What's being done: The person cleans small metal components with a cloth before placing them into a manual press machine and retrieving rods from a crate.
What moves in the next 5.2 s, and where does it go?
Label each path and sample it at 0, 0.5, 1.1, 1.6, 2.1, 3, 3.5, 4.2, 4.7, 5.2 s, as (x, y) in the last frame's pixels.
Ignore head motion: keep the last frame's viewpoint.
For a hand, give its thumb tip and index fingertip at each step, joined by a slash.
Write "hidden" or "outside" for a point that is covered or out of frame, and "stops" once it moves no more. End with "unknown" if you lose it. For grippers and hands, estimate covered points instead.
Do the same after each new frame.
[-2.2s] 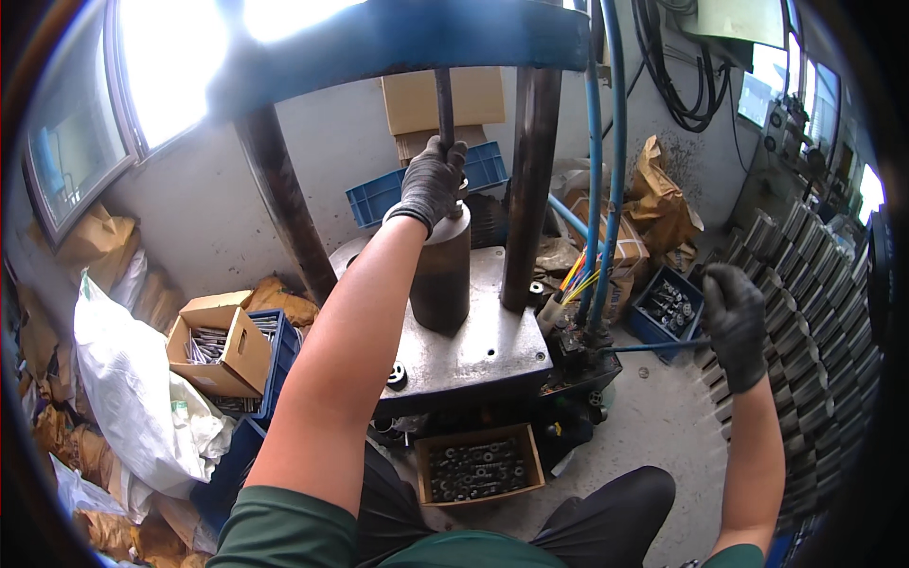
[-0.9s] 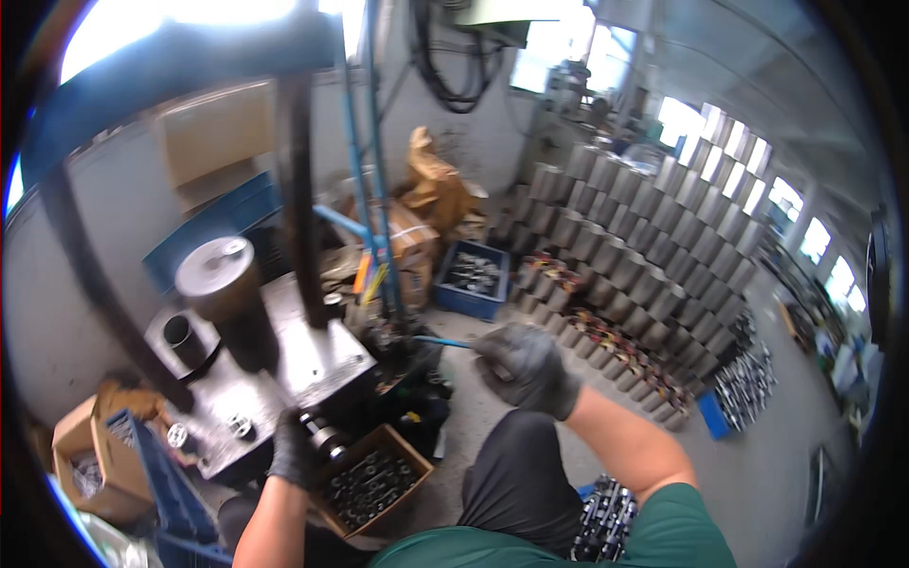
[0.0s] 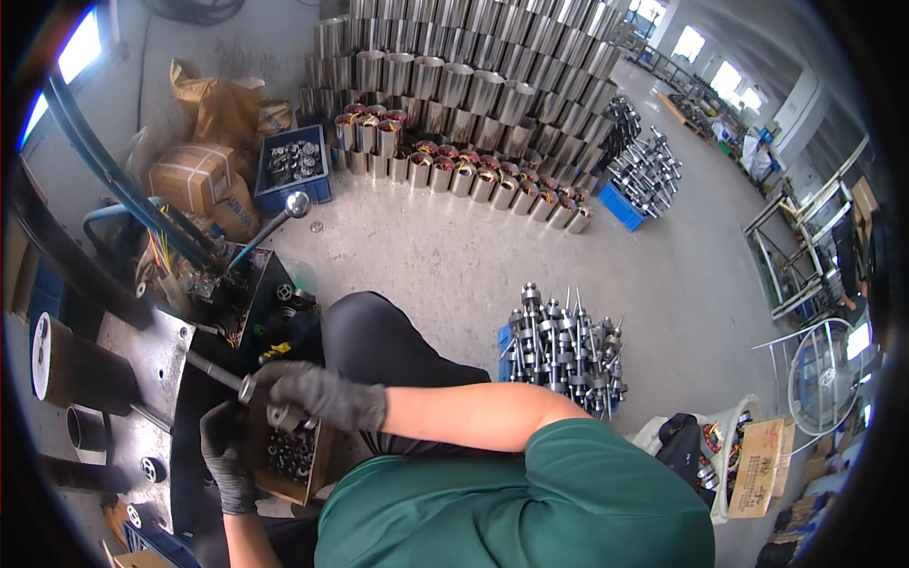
steel shaft with rotor: (263, 395) (565, 305) hidden hidden hidden hidden hidden hidden hidden hidden
small round perforated metal rotor: (153, 470) (153, 470) (153, 470) (153, 470) (153, 470) (153, 470) (164, 470) (179, 471) (165, 477) (167, 473)
left hand: (239, 430)/(229, 408) (254, 433)/(243, 418) (168, 464)/(167, 464) outside outside (179, 537)/(164, 530) (166, 457)/(153, 452) (195, 478)/(163, 465) (164, 476)/(160, 476) (172, 473)/(166, 483)
right hand: (272, 397)/(249, 396) (570, 312)/(568, 306) (433, 295)/(458, 281) (210, 349)/(247, 338) (273, 355)/(273, 354) (280, 375)/(277, 371) (280, 361)/(279, 359) (286, 363)/(282, 359) (287, 361)/(282, 357) (292, 353)/(288, 350)

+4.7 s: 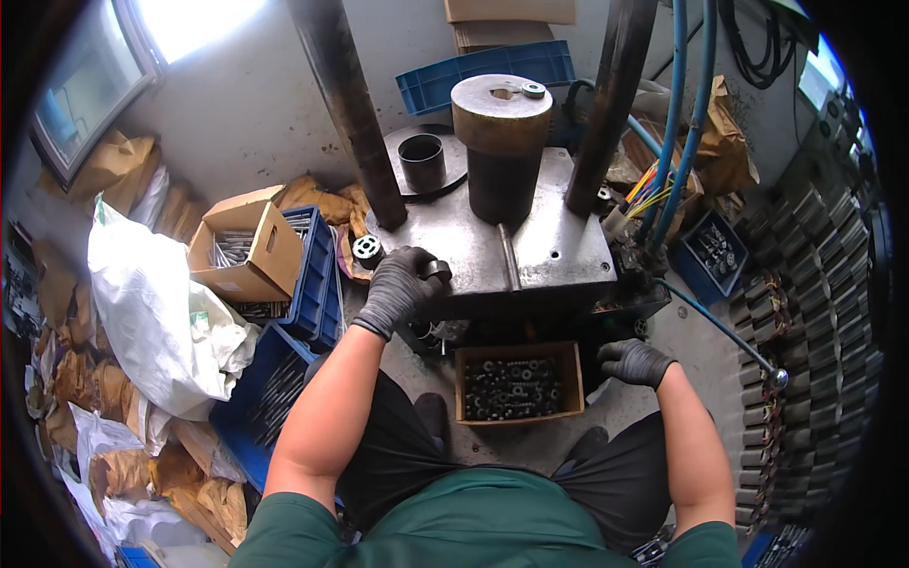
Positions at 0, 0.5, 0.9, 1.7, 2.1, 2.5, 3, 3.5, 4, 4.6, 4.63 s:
small round perforated metal rotor: (436, 274) (439, 274) (385, 212) (574, 293) (586, 329) hidden hidden hidden hidden (585, 318) (582, 321)
dark blue cloth: hidden hidden (591, 365) (621, 353) (620, 315) (582, 334) (576, 323) (596, 317) (590, 315) (614, 309) (612, 313)
left hand: (441, 276)/(433, 267) (447, 284)/(427, 275) (398, 214)/(389, 213) (580, 301)/(564, 284) (592, 340)/(577, 324) (585, 337)/(572, 330) (585, 347)/(584, 325) (580, 345)/(580, 323) (579, 340)/(579, 319) (587, 332)/(587, 302) (584, 332)/(587, 301)
right hand: (605, 369)/(601, 359) (613, 370)/(608, 361) (611, 354)/(611, 351) (641, 333)/(643, 324) (640, 316)/(633, 316) (603, 312)/(606, 306) (577, 328)/(580, 317) (612, 311)/(602, 287) (598, 312)/(580, 309) (612, 311)/(601, 300) (605, 315)/(597, 304)

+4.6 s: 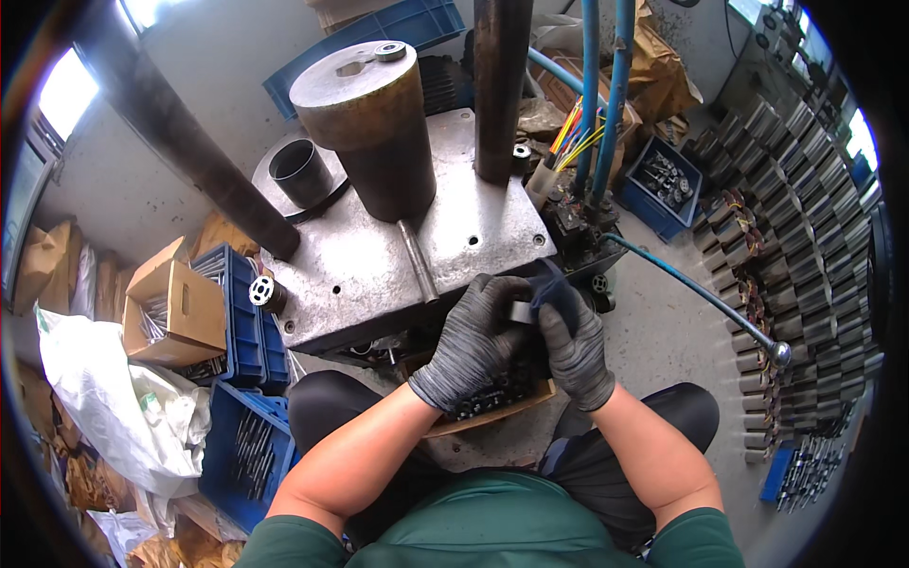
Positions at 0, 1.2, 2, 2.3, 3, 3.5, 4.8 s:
small round perforated metal rotor: (523, 312) (557, 355) (512, 295) (513, 306) (532, 327) (533, 317) (534, 330)
dark blue cloth: (555, 300) (553, 293) (554, 285) (535, 295) (551, 323) (552, 313) (552, 315)
left hand: (528, 324)/(524, 288) (553, 362)/(557, 336) (510, 317)/(505, 289) (518, 328)/(513, 298) (514, 327)/(534, 299) (542, 331)/(534, 308) (537, 347)/(529, 317)
right hand: (547, 305)/(536, 291) (566, 288)/(541, 284) (569, 289)/(553, 272) (547, 307)/(521, 279) (557, 294)/(531, 287) (561, 305)/(549, 283) (556, 308)/(540, 283)

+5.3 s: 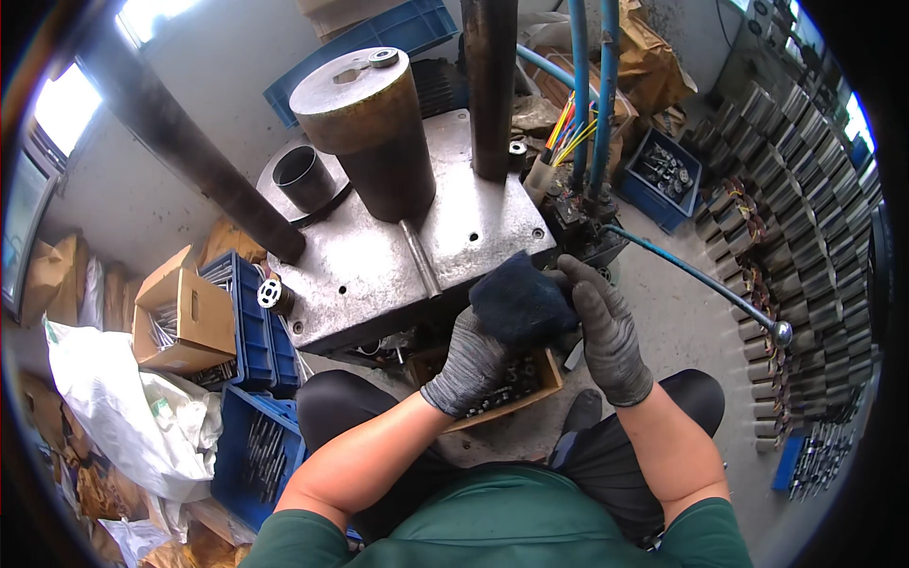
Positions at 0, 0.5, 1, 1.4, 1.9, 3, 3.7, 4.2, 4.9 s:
small round perforated metal rotor: (537, 334) (538, 348) (548, 335) (527, 308) (520, 305) hidden hidden hidden (513, 312)
dark blue cloth: (521, 302) (524, 303) (561, 285) (572, 268) (580, 264) (502, 305) (509, 309) (526, 292) (567, 280)
left hand: (543, 321)/(532, 300) (529, 331)/(551, 321) (545, 335)/(546, 322) (527, 327)/(523, 299) (515, 325)/(512, 290) (508, 315)/(536, 315) (525, 334)/(528, 300) (505, 301)/(516, 278) (515, 319)/(506, 285)
right hand: (572, 296)/(553, 264) (542, 310)/(536, 303) (573, 299)/(574, 286) (587, 286)/(580, 258) (581, 294)/(582, 272) (526, 325)/(526, 285) (558, 310)/(539, 284) (540, 326)/(543, 297) (590, 280)/(577, 260)

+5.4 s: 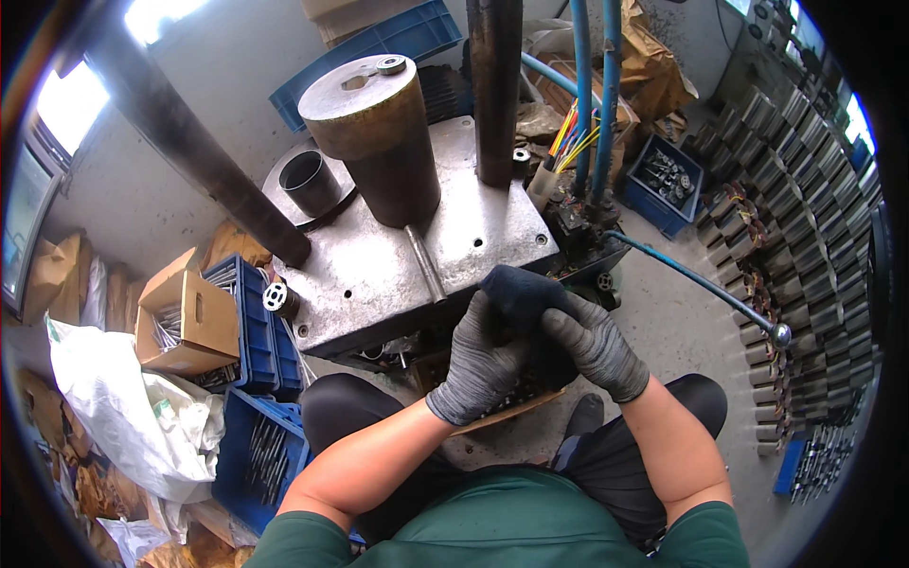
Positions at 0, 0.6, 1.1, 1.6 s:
small round perforated metal rotor: (497, 307) (471, 294) (339, 146) (333, 118)
dark blue cloth: (527, 307) (589, 219) hidden hidden
left hand: (538, 329)/(520, 287) (470, 297)/(457, 264) (351, 160)/(319, 130) (348, 117)/(331, 83)
right hand: (548, 314)/(531, 297) (615, 250)/(621, 217) (597, 256)/(589, 240) (556, 279)/(562, 268)

